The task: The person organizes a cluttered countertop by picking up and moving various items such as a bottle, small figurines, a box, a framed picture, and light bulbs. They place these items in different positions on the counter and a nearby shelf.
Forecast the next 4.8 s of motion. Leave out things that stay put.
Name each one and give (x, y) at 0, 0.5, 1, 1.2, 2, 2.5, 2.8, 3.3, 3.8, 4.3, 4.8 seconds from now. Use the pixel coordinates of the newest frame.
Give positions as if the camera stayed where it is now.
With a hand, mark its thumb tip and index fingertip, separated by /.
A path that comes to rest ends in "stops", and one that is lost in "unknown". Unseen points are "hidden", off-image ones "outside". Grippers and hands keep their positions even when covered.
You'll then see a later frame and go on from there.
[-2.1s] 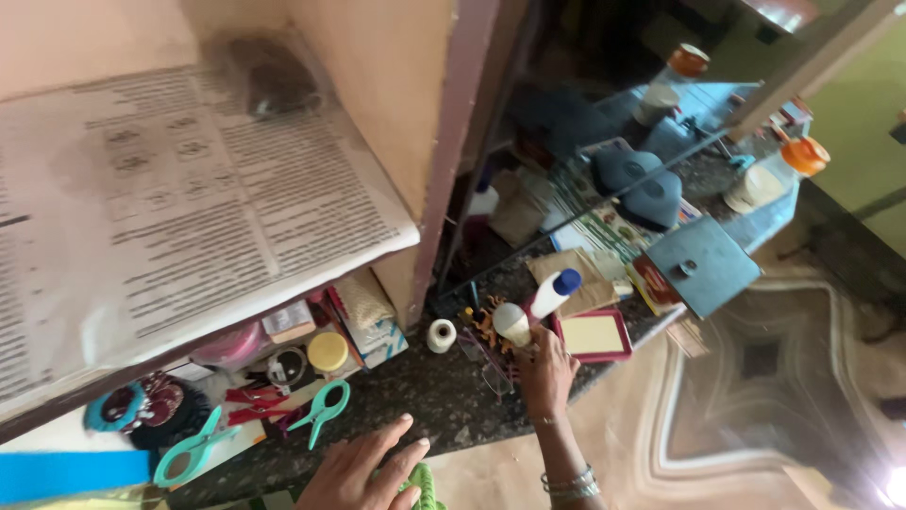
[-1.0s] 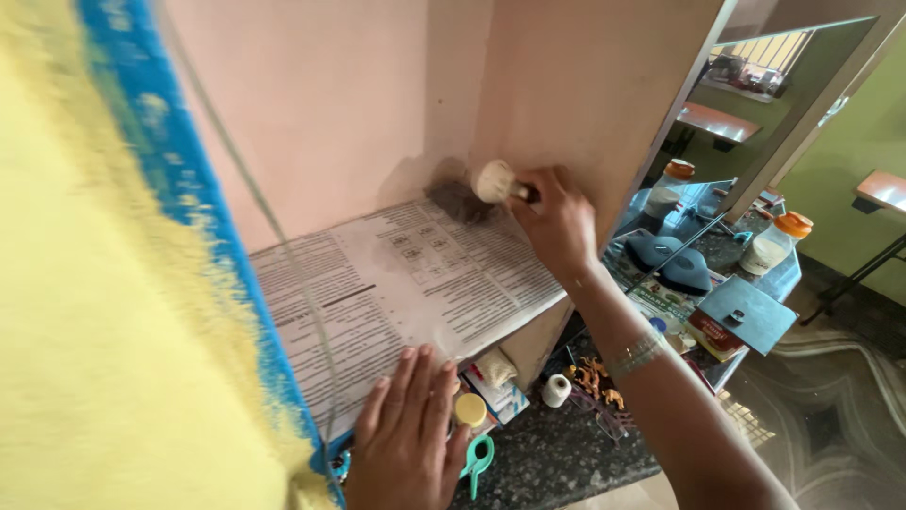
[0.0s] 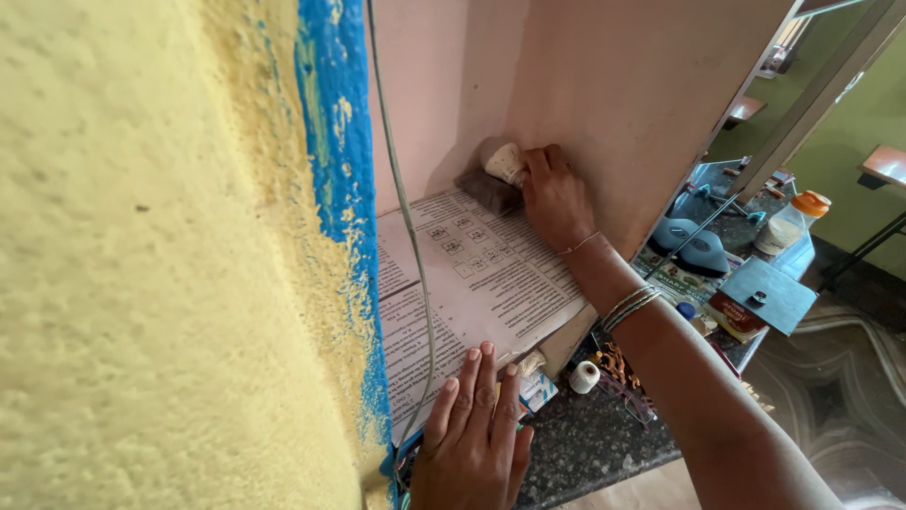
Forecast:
white light bulb: (505, 164) (500, 164) (494, 163) (491, 165) (509, 167) (510, 171) (511, 166) (523, 174) stops
small maroon-framed mirror: (703, 365) (703, 365) (703, 365) (703, 365) (703, 365) (703, 365) (703, 365) (703, 365) (703, 365) (703, 365) (724, 367)
left hand: (526, 429)/(507, 368) (526, 429)/(507, 371) (523, 424)/(506, 374) (524, 422)/(507, 374) (523, 419)/(508, 372) (526, 421)/(509, 371) (528, 419)/(507, 370) (561, 487)/(554, 431) outside/(610, 497) outside/(631, 488) (623, 509)/(621, 483)
right hand: (526, 178)/(527, 164) (535, 188)/(504, 151) (508, 169)/(498, 133) (498, 173)/(494, 129) (520, 188)/(517, 143) (531, 191)/(523, 150) (533, 190)/(525, 145) (615, 381)/(616, 367) (720, 468)/(715, 456) (731, 380)/(752, 375) (757, 374)/(755, 376)

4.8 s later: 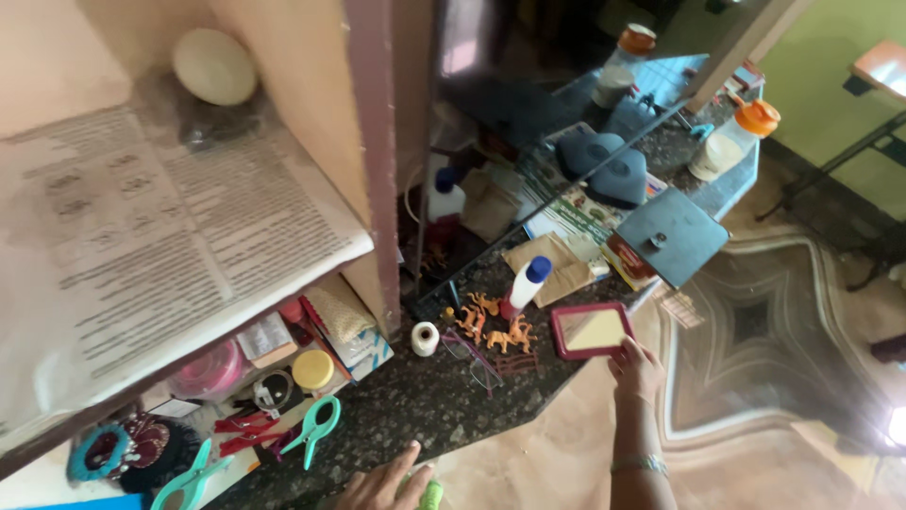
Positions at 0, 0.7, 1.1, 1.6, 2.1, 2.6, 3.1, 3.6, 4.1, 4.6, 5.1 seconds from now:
small maroon-framed mirror: (592, 330) (445, 452) (324, 462) outside outside outside outside outside stops
white bottle with blue cap: (525, 288) (525, 288) (525, 288) (525, 288) (525, 288) (525, 288) (525, 288) (525, 288) (525, 288) (525, 288) (520, 308)
left hand: (416, 500)/(422, 470) (368, 462)/(384, 428) (303, 468)/(316, 429) outside outside outside outside outside outside outside/(415, 493) (366, 498)/(364, 489)
right hand: (626, 339)/(626, 340) (478, 440)/(479, 411) (353, 432)/(350, 380) unknown

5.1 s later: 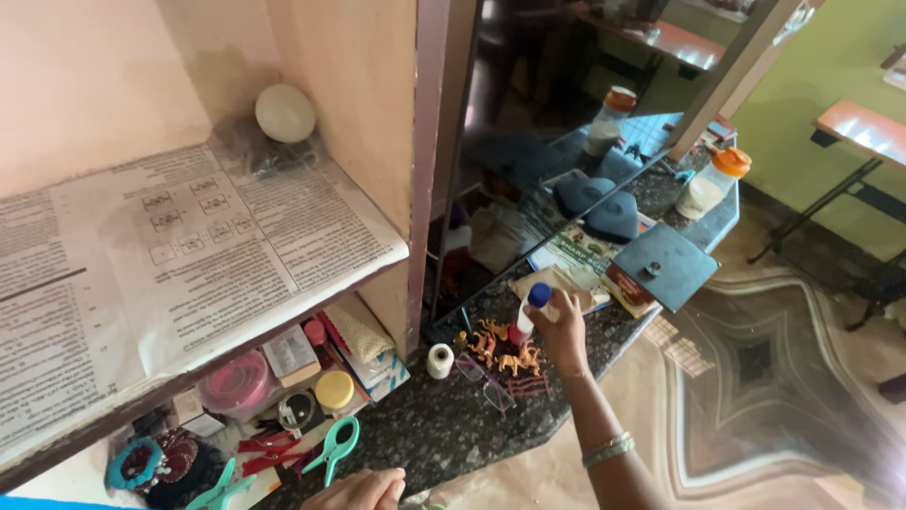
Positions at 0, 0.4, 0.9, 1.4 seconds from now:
white bottle with blue cap: (528, 313) (574, 327) (487, 439) (369, 437)
left hand: (396, 480)/(394, 471) (427, 463)/(423, 452) (471, 431)/(465, 395) (336, 464)/(338, 406)
right hand: (527, 309)/(544, 290) (580, 327)/(591, 307) (485, 451)/(509, 400) (373, 432)/(405, 364)

